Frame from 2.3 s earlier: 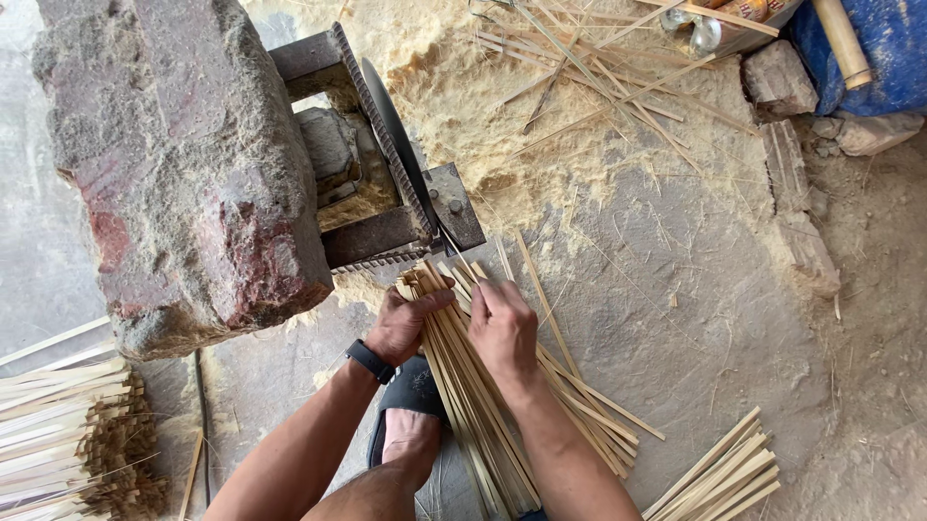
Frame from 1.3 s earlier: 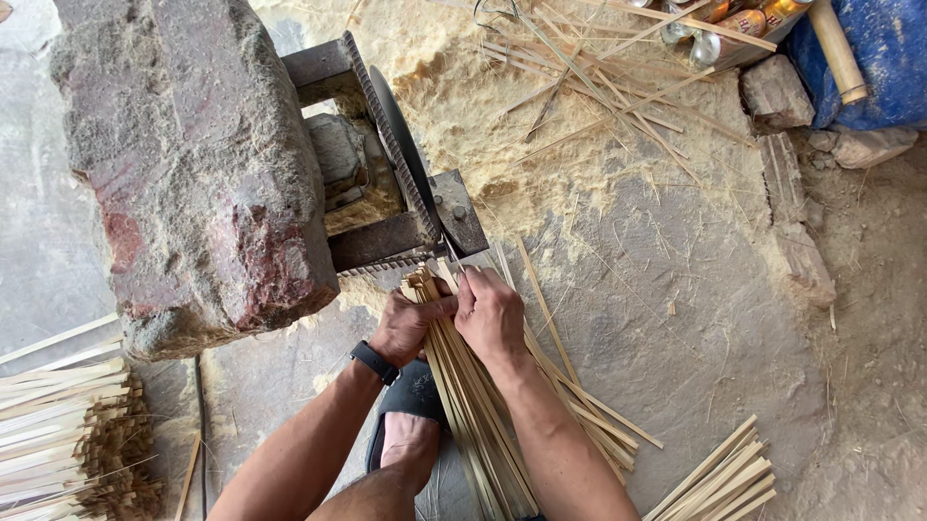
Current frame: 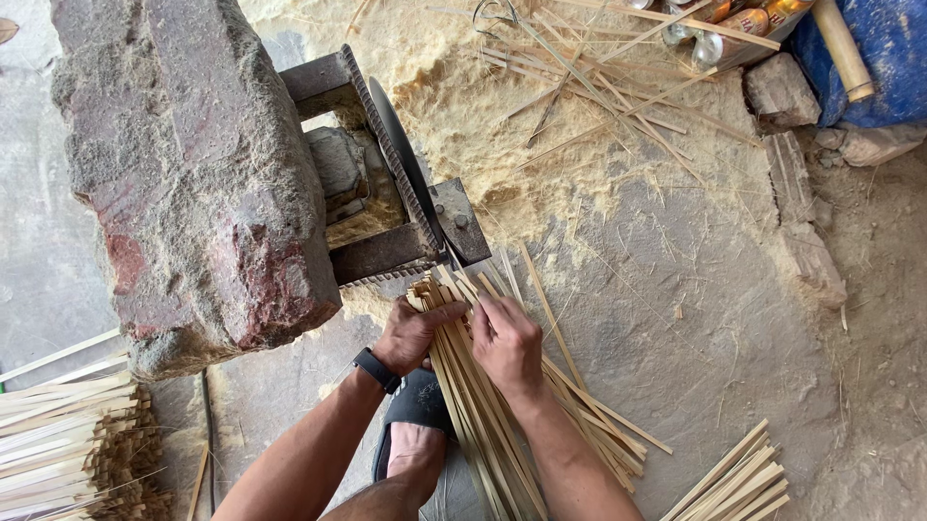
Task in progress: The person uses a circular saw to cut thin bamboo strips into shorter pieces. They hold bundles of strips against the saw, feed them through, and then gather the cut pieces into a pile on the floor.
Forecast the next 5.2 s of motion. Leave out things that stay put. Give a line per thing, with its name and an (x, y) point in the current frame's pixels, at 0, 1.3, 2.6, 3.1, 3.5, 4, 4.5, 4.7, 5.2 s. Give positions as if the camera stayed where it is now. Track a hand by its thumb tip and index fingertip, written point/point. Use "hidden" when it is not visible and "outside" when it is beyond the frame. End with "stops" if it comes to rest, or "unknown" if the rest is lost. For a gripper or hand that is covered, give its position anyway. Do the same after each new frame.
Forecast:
right hand: (478, 305)/(477, 297) (491, 345)/(496, 335) (495, 346)/(493, 335) (470, 287)/(467, 301) (497, 343)/(501, 325) (467, 291)/(467, 289) (501, 336)/(493, 335) (513, 344)/(506, 339) (493, 334)/(489, 329)

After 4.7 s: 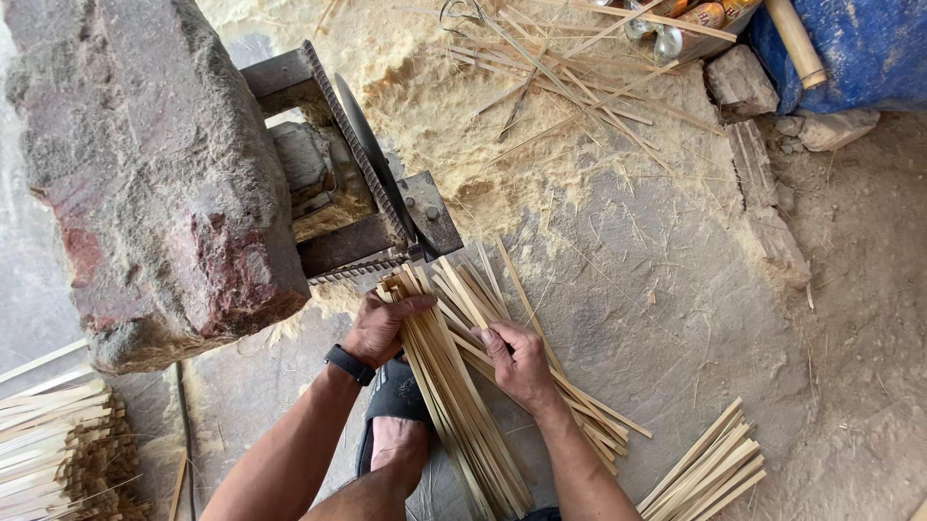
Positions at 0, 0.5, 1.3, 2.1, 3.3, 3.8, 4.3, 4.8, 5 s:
right hand: (486, 331)/(480, 327) (468, 323)/(465, 319) (467, 323)/(463, 315) (462, 302)/(461, 298) (467, 307)/(469, 299) (463, 343)/(462, 338) (446, 281)/(445, 282) (464, 334)/(463, 325) (480, 330)/(475, 320)

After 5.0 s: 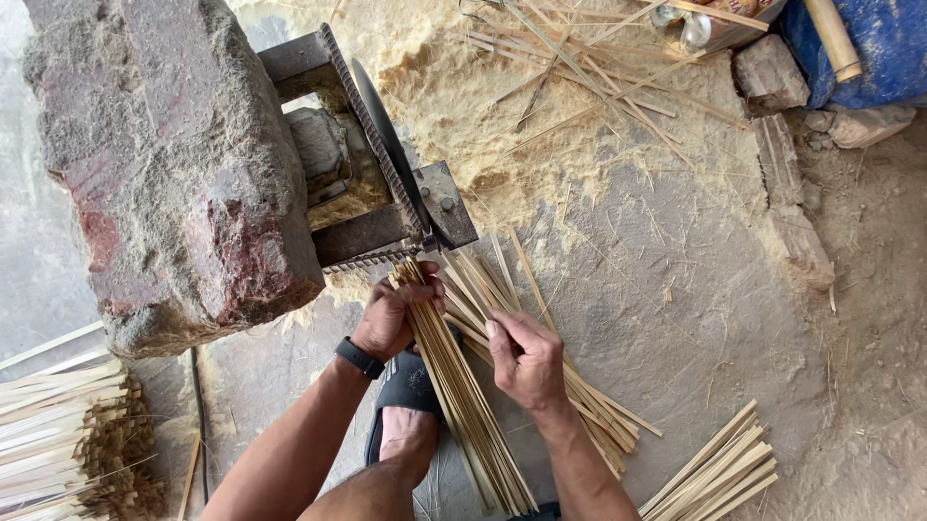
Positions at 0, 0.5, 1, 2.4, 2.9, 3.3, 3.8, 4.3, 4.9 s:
left hand: (426, 292)/(436, 271) (445, 290)/(447, 280) (450, 286)/(448, 274) (447, 287)/(449, 272) (446, 287)/(450, 280) (440, 286)/(446, 280) (432, 288)/(438, 280) stops
right hand: (493, 326)/(487, 315) (453, 266)/(453, 275) (478, 320)/(478, 300) (475, 298)/(473, 289) (484, 326)/(491, 312) (492, 326)/(496, 310) (476, 312)/(475, 321) (462, 286)/(473, 302) (461, 299)/(475, 307)

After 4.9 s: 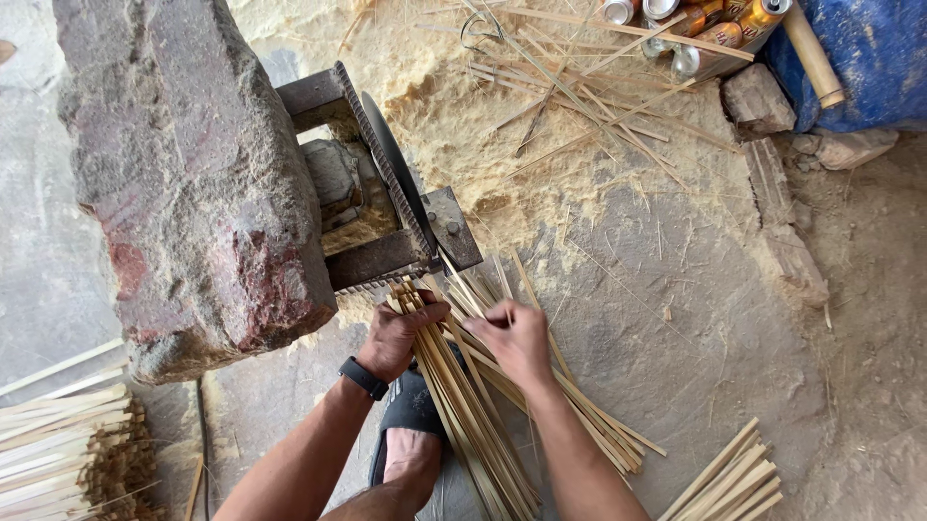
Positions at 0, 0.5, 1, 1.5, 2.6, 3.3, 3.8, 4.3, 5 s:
thin bamboo strip: (503, 355) (535, 346) (575, 333) stops
thin bamboo strip: (507, 365) (535, 384) (604, 351) stops
right hand: (467, 317)/(481, 325) (483, 359)/(489, 339) (484, 320)/(478, 318) (493, 345)/(499, 330) (475, 305)/(471, 298) (483, 339)/(478, 337) (460, 290)/(459, 285) (479, 344)/(481, 327) (494, 330)/(489, 318)

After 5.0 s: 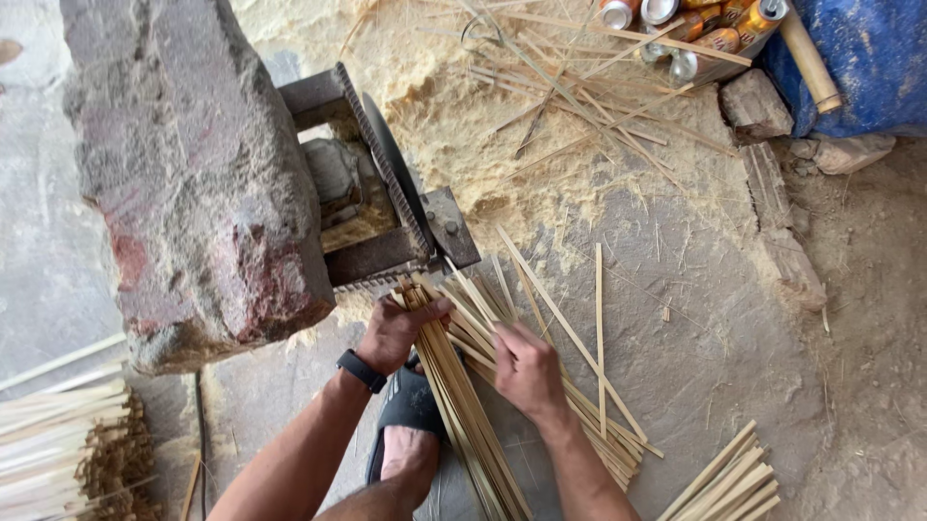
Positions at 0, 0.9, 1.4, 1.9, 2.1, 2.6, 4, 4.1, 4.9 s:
right hand: (492, 329)/(487, 318) (473, 306)/(470, 297) (497, 343)/(498, 331) (459, 288)/(458, 292) (463, 292)/(462, 294) (473, 309)/(472, 304) (480, 353)/(492, 331) (480, 344)/(481, 326) (487, 329)/(491, 319)

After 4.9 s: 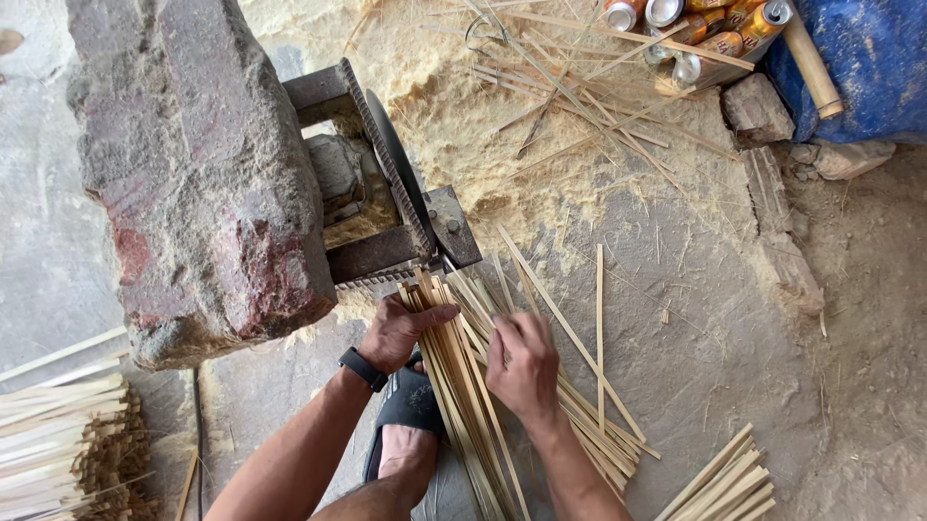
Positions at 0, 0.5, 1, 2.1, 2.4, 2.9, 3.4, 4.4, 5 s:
right hand: (488, 328)/(491, 318) (469, 298)/(466, 293) (479, 352)/(484, 334) (475, 307)/(470, 305) (478, 312)/(475, 306) (469, 300)/(466, 300) (476, 352)/(481, 333) (476, 312)/(474, 298) (487, 342)/(483, 332)

